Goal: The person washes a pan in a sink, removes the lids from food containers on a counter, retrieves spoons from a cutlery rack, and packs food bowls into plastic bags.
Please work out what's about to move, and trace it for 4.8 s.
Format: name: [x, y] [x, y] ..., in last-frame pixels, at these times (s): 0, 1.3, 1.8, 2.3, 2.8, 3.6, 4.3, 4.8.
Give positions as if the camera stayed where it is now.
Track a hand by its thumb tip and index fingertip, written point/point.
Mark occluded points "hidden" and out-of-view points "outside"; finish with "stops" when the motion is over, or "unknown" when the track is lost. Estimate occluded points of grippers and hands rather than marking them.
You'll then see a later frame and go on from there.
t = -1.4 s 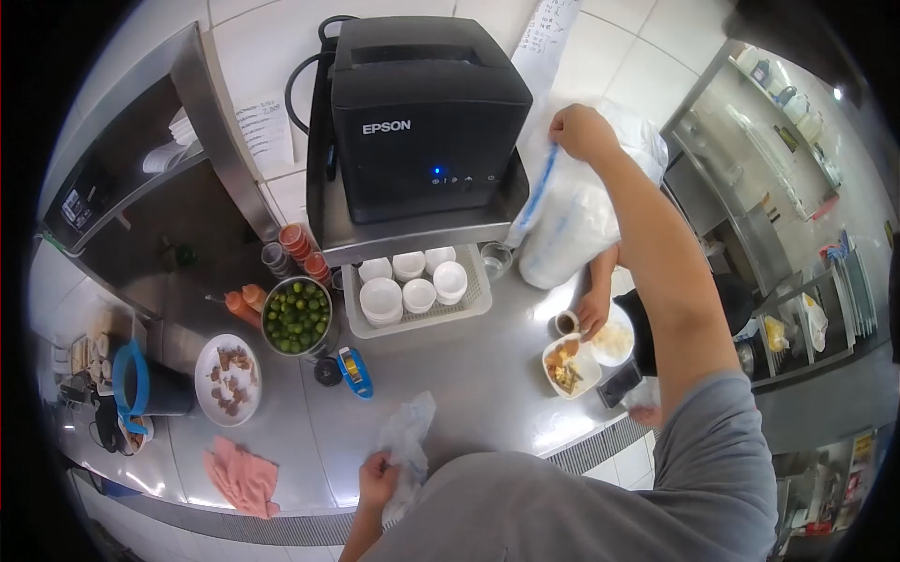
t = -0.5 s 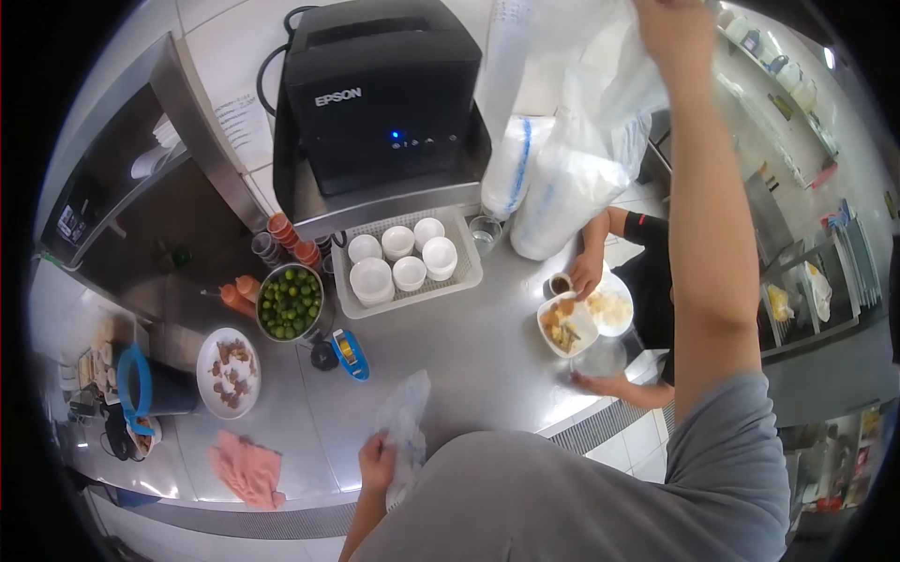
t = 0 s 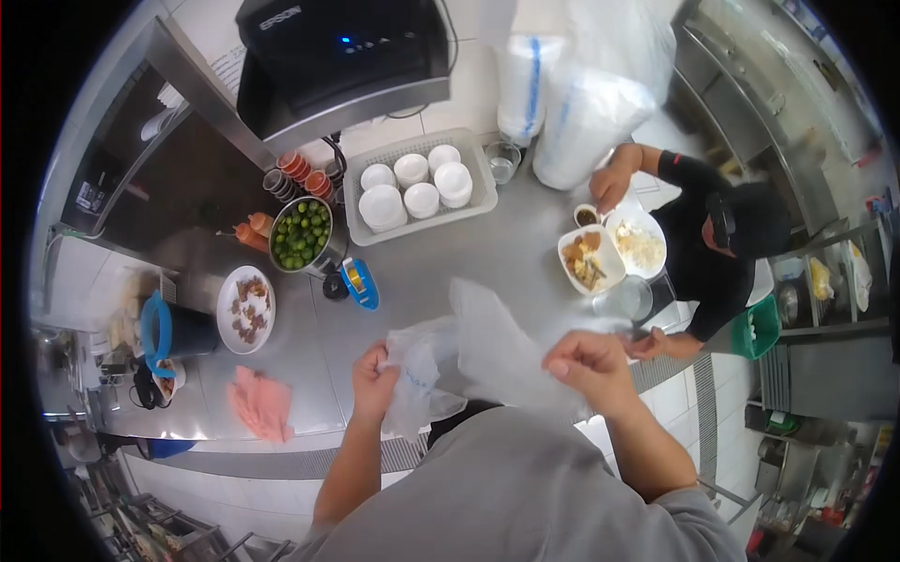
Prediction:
clear plastic bag with blue print: [419, 372] [732, 478] [746, 510] [756, 497] [736, 496] [736, 482] [719, 442] [726, 443]
clear plastic bag: [503, 348] [693, 525] [729, 540] [738, 524] [732, 512] [724, 496] [711, 463] [721, 463]
white food tray with fried meat: hidden [681, 534] [681, 534] [681, 534] [681, 534] [681, 534] [665, 540] [685, 516]
left hand: [395, 367]/[387, 369] [733, 479]/[735, 473] [738, 530]/[732, 529] [744, 516]/[747, 513] [730, 512]/[729, 513] [741, 480]/[743, 476] [708, 464]/[710, 465] [712, 467]/[712, 471]
right hand: [550, 365]/[549, 362] [695, 535]/[697, 531] [730, 547]/[727, 546] [717, 549]/[716, 546] [732, 525]/[731, 516] [708, 516]/[707, 515] [650, 532]/[645, 532] [667, 521]/[664, 521]

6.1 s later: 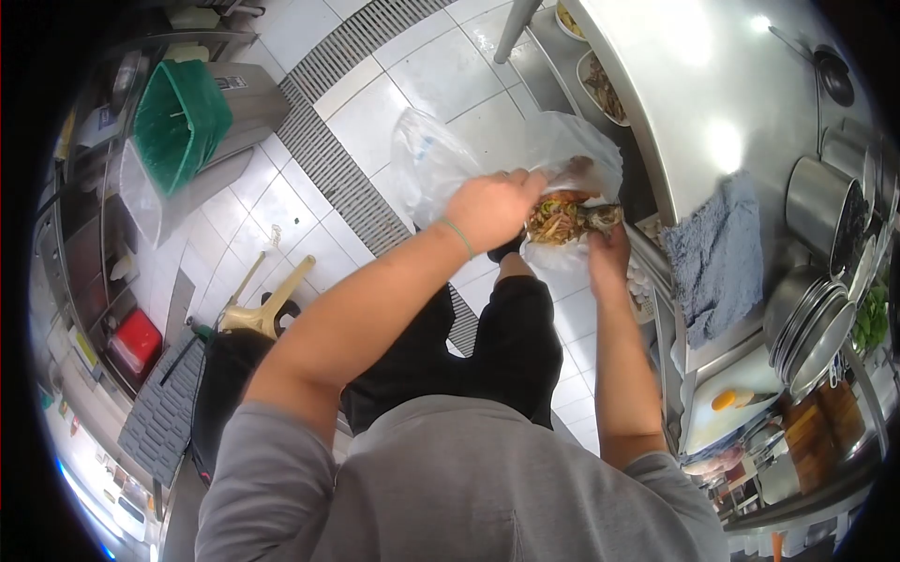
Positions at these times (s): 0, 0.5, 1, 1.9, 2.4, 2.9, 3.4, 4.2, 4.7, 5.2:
clear plastic bag with blue print: [429, 166] [492, 196] [525, 181] [552, 243] [549, 248] [579, 218] [621, 203] [540, 206] [503, 120] [405, 143]
clear plastic bag: [574, 155] [603, 192] [621, 171] [606, 172] [593, 159] [615, 164] [629, 139] [634, 154] stops
white food tray with fried meat: [570, 208] [615, 197] [640, 176] [638, 167] [636, 164] [635, 174] [643, 166] [642, 158] stops
left hand: [521, 197]/[527, 184] [567, 248]/[577, 239] [603, 219]/[611, 210] [598, 192]/[587, 185] [577, 200]/[567, 199] [601, 172]/[597, 170] [617, 131]/[619, 138] [530, 133]/[542, 141] [486, 168]/[483, 156] [425, 157]/[430, 140]
right hand: [589, 228]/[601, 203] [612, 219]/[609, 217] [623, 206]/[614, 193] [614, 208]/[607, 201] [635, 186]/[629, 181] [643, 205]/[628, 188] [658, 203]/[643, 190] [563, 193]/[565, 185] [517, 184]/[518, 176] [625, 115]/[617, 112]

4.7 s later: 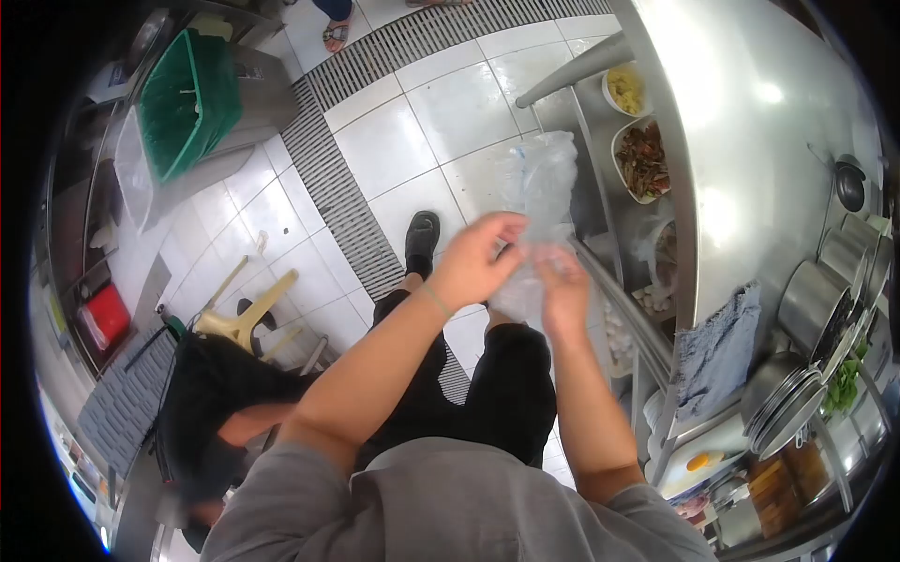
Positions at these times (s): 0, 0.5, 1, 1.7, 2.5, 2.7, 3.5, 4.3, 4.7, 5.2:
clear plastic bag with blue print: [541, 190] [416, 190] [412, 155] [560, 159] [553, 158] [591, 168] [614, 162] [619, 171] [599, 148] [599, 148]
white food tray with meat and vegetables: [641, 159] [648, 156] [601, 199] [532, 277] [605, 226] [629, 194] [646, 172] [639, 184] [638, 175] [638, 175]
left hand: [522, 242]/[520, 226] [449, 207]/[456, 189] [462, 179]/[471, 171] [549, 230]/[552, 220] [570, 249]/[575, 245] [585, 241]/[594, 238] [576, 202]/[571, 188] [640, 150]/[632, 151] [605, 182]/[596, 152] [446, 156]/[455, 164]
right hand: [540, 253]/[541, 244] [644, 192]/[636, 185] [607, 238]/[611, 222] [583, 282]/[580, 246] [614, 260]/[623, 242] [625, 235]/[628, 225] [650, 194]/[641, 186] [646, 211]/[637, 203] [630, 228]/[625, 216] [575, 208]/[578, 200]

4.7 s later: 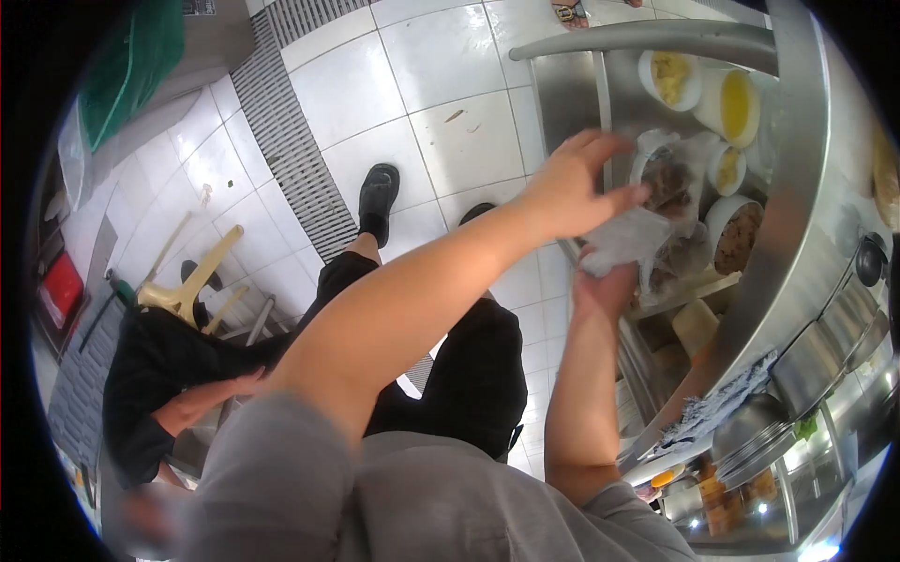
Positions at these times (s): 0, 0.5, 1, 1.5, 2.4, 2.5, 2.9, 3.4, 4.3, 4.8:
small white bowl of yellow food: [669, 77] [669, 77] [669, 77] [669, 78] [544, 400] [578, 514] outside [775, 456] [830, 285] [827, 262]
small clear plastic bag: hidden [460, 164] [494, 177] [459, 155] [469, 335] [589, 439] outside [834, 424] [839, 303] [830, 304]
left hand: [637, 189]/[628, 146] [425, 117]/[435, 127] [471, 169]/[461, 158] [421, 138]/[416, 135] [365, 311]/[424, 288] [464, 463]/[543, 435] outside [822, 469]/[823, 457] [851, 334]/[855, 327] [807, 380]/[811, 370]
right hand: [638, 234]/[634, 218] [583, 204]/[585, 192] [517, 183]/[525, 174] [652, 88]/[643, 83] [588, 393]/[590, 347] [624, 491]/[683, 434] [716, 546]/[760, 512] [787, 449]/[801, 414] [808, 331]/[793, 312] [809, 322]/[807, 307]

